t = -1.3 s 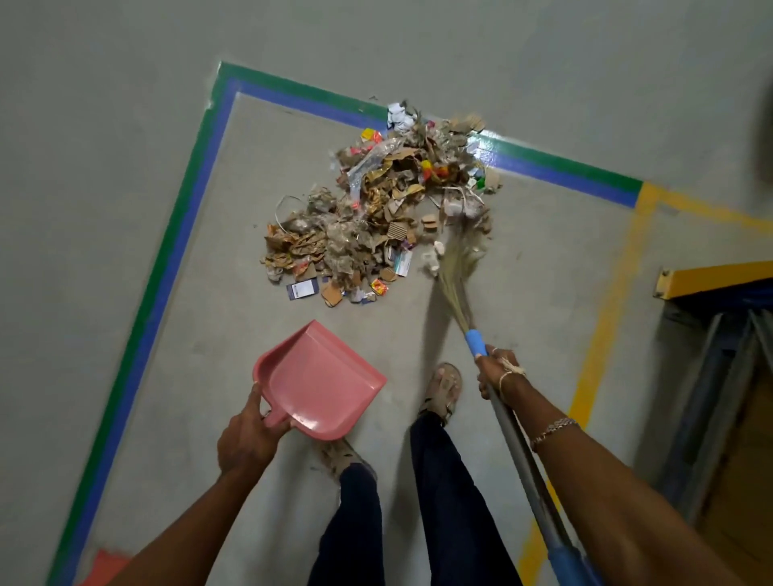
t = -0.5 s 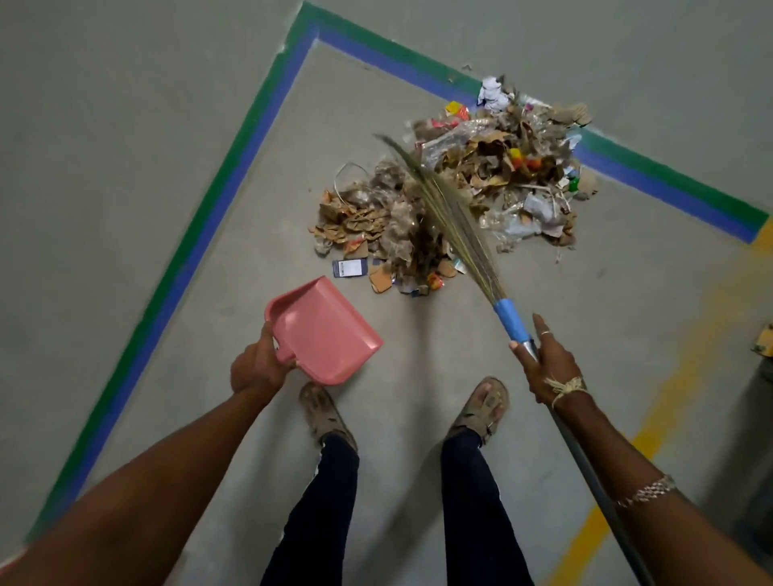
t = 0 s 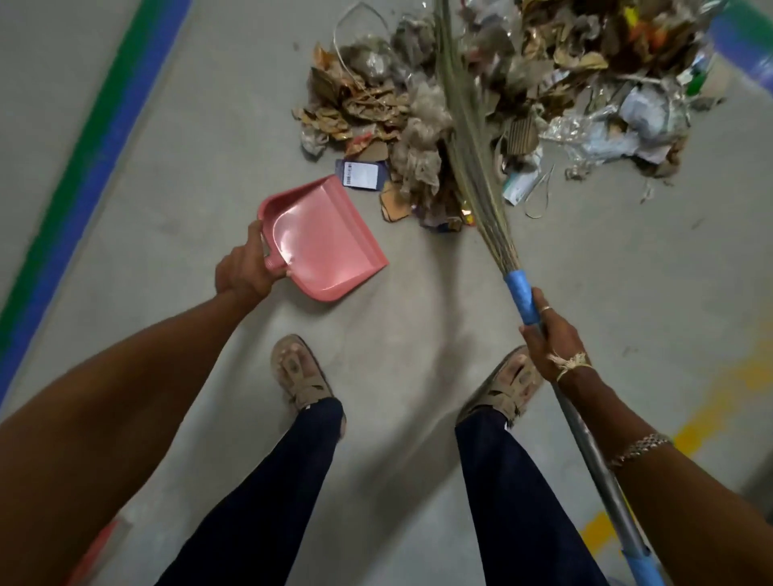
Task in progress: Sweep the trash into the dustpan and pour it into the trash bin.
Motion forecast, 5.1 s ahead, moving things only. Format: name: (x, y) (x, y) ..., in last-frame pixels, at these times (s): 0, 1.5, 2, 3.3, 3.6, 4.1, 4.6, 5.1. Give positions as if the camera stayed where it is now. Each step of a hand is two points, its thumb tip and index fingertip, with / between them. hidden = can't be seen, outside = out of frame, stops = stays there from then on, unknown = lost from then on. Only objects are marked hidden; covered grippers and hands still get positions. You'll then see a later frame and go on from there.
pink plastic dustpan: (321, 239) (329, 224) (329, 221) (319, 235) (305, 237) (112, 270) outside outside
grass broom with blue and metal handle: (521, 296) (525, 328) (522, 238) (495, 329) (519, 355) (624, 495) outside hidden
pile of cardboard and plastic scraps: (501, 97) (530, 76) (526, 87) (552, 69) stops
left hand: (298, 268)/(258, 230) (304, 246)/(266, 208) (307, 242)/(269, 205) (310, 256)/(269, 225) (295, 271)/(245, 231) (105, 367)/outside outside unknown
right hand: (528, 329)/(539, 291) (536, 352)/(533, 328) (524, 260)/(532, 235) (505, 354)/(506, 322) (533, 387)/(532, 349) (702, 558)/(653, 465) unknown

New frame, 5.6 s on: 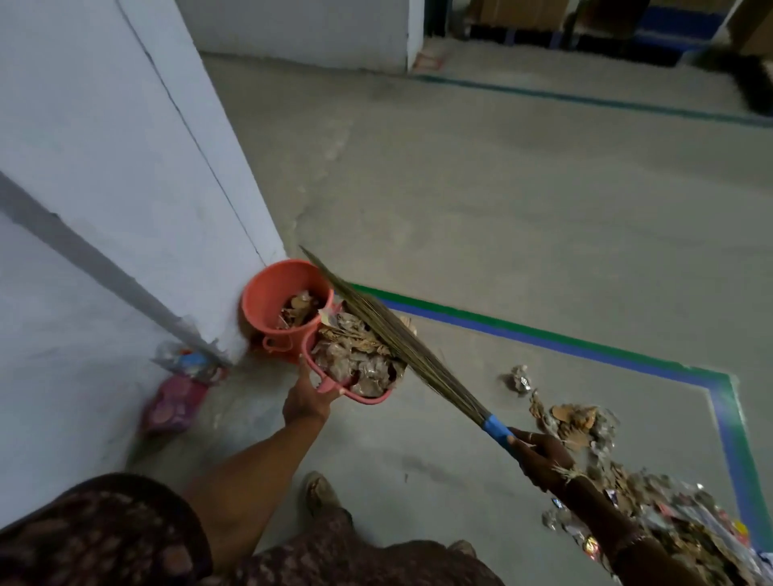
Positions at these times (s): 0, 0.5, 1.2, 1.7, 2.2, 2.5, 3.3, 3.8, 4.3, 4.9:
pink plastic dustpan: (351, 358) (244, 324) (227, 280) (230, 272) (235, 270) (234, 272) (236, 265) (314, 293) (406, 326) (475, 318)
grass broom with blue and metal handle: (496, 430) (364, 369) (321, 307) (326, 307) (292, 318) (299, 317) (302, 331) (353, 383) (455, 448) (521, 403)
left hand: (345, 388)/(304, 358) (238, 352)/(207, 333) (216, 299)/(190, 281) (217, 275)/(205, 274) (225, 274)/(214, 263) (218, 277)/(209, 268) (213, 274)/(212, 254) unknown
right hand: (512, 439)/(506, 430) (374, 374)/(372, 364) (320, 311)/(331, 306) (325, 316)/(336, 304) (291, 328)/(302, 315) (294, 326)/(310, 317) (294, 339)/(311, 336) (336, 392)/(359, 398) (436, 456)/(457, 464) (514, 406)/(525, 417)

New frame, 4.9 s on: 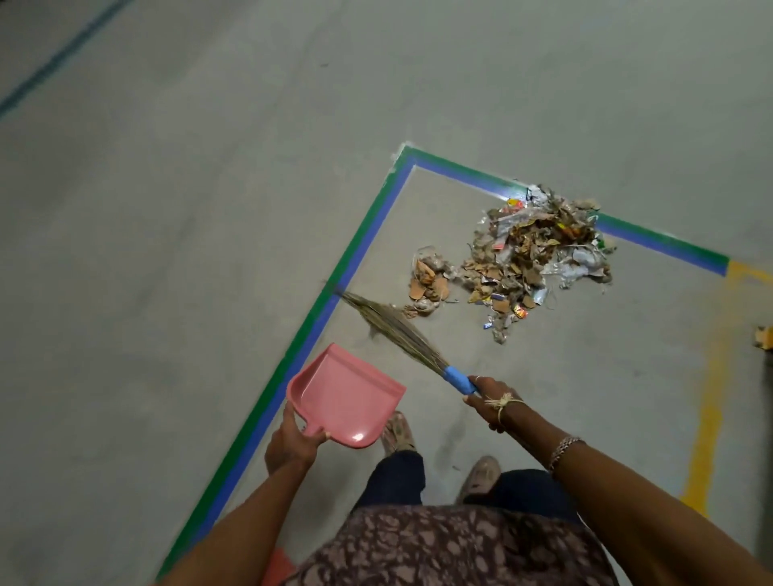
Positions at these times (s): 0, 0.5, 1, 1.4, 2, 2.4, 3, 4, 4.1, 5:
pink plastic dustpan: (343, 396) (366, 382) (402, 361) (394, 357) (396, 356) (392, 349) (391, 340) (427, 343) (435, 347) (482, 317)
grass broom with blue and metal handle: (458, 381) (434, 353) (527, 346) (453, 335) (506, 327) (456, 319) (457, 314) (516, 326) (533, 339) (601, 310)
pile of cardboard and plastic scraps: (531, 256) (531, 256) (540, 235) (538, 241) (531, 235) (526, 234) (526, 234) (546, 234) (550, 233) (587, 219)
left hand: (333, 432)/(290, 402) (357, 409)/(320, 384) (394, 387)/(355, 363) (384, 380)/(348, 354) (385, 377)/(351, 350) (382, 367)/(352, 340) (383, 361)/(350, 336) (418, 360)/(386, 333) (427, 363)/(395, 337) (478, 335)/(443, 311)
right hand: (465, 395)/(471, 379) (438, 363)/(443, 366) (521, 356)/(526, 363) (456, 353)/(457, 342) (498, 339)/(502, 340) (459, 336)/(462, 322) (456, 329)/(459, 328) (517, 348)/(525, 332) (541, 361)/(546, 344) (608, 332)/(611, 312)

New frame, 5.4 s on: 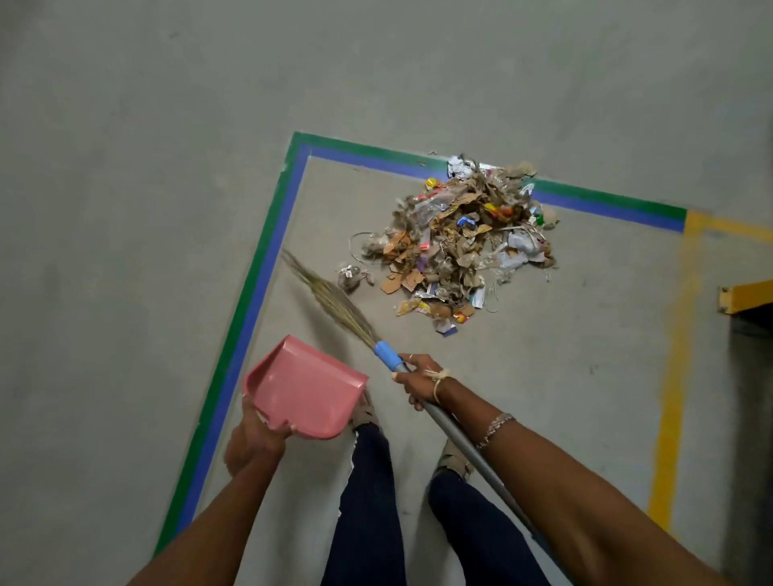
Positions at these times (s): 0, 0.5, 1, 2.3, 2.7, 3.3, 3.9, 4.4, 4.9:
pink plastic dustpan: (303, 388) (272, 363) (343, 335) (401, 314) (394, 317) (396, 314) (376, 323) (305, 350) (219, 520)
grass broom with blue and metal handle: (388, 355) (417, 333) (510, 327) (525, 325) (506, 363) (502, 353) (512, 388) (534, 374) (487, 434)
pile of cardboard and plastic scraps: (461, 238) (431, 215) (449, 212) (473, 238) (460, 242) (458, 238) (465, 232) stops
left hand: (295, 426)/(251, 398) (257, 392)/(219, 360) (325, 348)/(297, 310) (394, 331)/(366, 310) (392, 333)/(363, 313) (390, 329)/(366, 311) (375, 341)/(340, 325) (304, 382)/(247, 358) (241, 563)/outside
right hand: (397, 377)/(402, 355) (408, 357)/(419, 346) (512, 354)/(520, 336) (529, 337)/(531, 323) (514, 375)/(507, 360) (509, 367)/(507, 350) (517, 404)/(514, 385) (544, 369)/(538, 373) (499, 428)/(499, 434)

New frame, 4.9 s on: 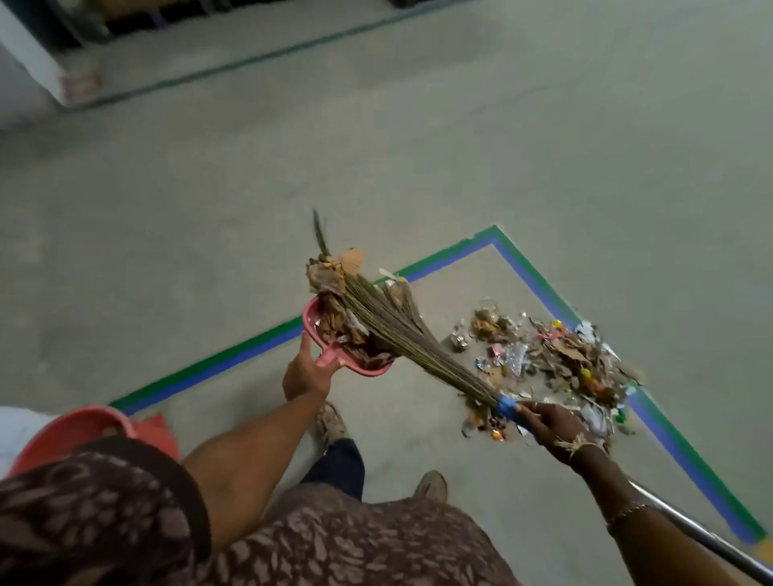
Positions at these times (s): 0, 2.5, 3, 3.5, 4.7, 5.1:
pink plastic dustpan: (350, 333) hidden outside outside outside outside
grass broom with blue and metal handle: (508, 407) hidden (50, 516) (15, 563) outside (135, 579)

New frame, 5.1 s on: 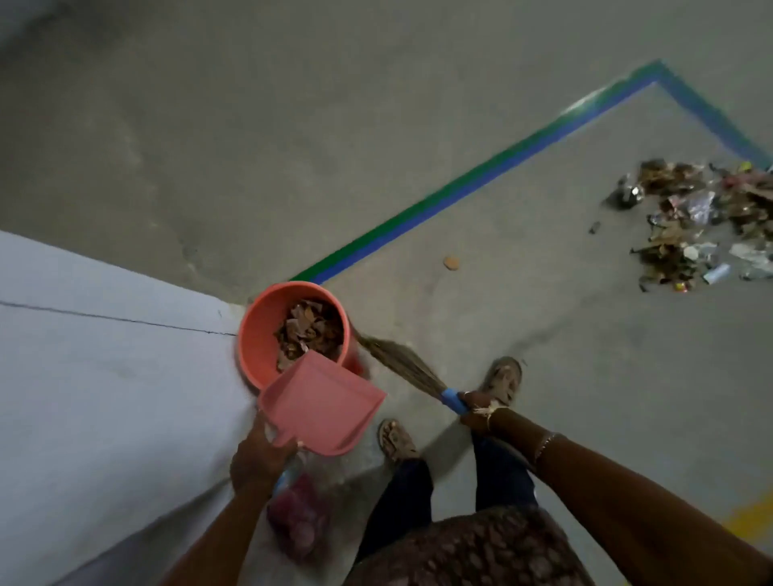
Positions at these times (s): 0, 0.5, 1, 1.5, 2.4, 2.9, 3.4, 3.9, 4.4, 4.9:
pink plastic dustpan: (319, 405) (376, 363) (393, 331) (427, 315) (560, 246) (598, 190) (633, 189) (714, 249) (770, 250) (760, 249)
grass broom with blue and metal handle: (453, 400) (478, 376) (524, 322) (518, 306) (642, 294) (721, 240) (768, 255) outside outside outside
pile of cardboard and plastic scraps: (707, 221) (707, 221) (707, 221) (707, 221) (707, 221) outside outside outside outside outside
left hand: (306, 440)/(269, 412) (361, 389)/(338, 365) (379, 356)/(359, 331) (415, 341)/(395, 323) (544, 262)/(517, 229) (582, 196)/(556, 171) (620, 189)/(601, 163) (709, 254)/(671, 227) (764, 255)/(726, 223) (755, 256)/(719, 222)
right hand: (456, 420)/(462, 403) (473, 384)/(479, 394) (523, 331)/(528, 327) (513, 310)/(516, 316) (646, 304)/(648, 299) (714, 244)/(716, 249) (771, 264)/outside outside outside outside

